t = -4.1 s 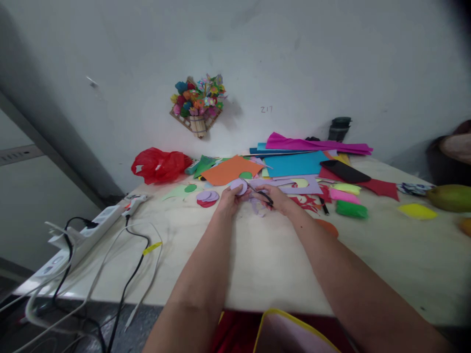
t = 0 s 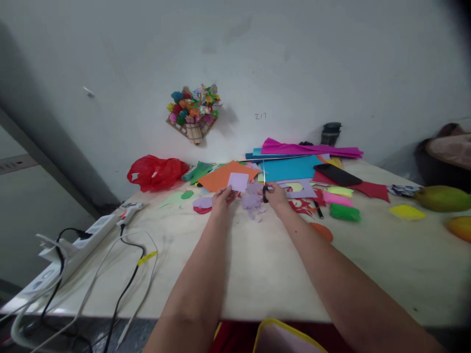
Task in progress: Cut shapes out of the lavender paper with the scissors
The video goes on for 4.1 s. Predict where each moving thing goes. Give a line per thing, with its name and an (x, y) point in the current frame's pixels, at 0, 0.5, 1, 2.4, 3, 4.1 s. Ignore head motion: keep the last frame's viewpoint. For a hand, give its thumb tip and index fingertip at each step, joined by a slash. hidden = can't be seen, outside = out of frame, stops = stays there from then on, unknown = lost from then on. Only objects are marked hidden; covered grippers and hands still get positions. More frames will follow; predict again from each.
black-handled scissors: (265, 186) (266, 185) (260, 195) (257, 200) stops
square lavender paper piece: (238, 182) (251, 190) (239, 189) stops
left hand: (233, 185)/(229, 189) (246, 191)/(243, 195) (243, 189)/(239, 192) (240, 189)/(236, 191) stops

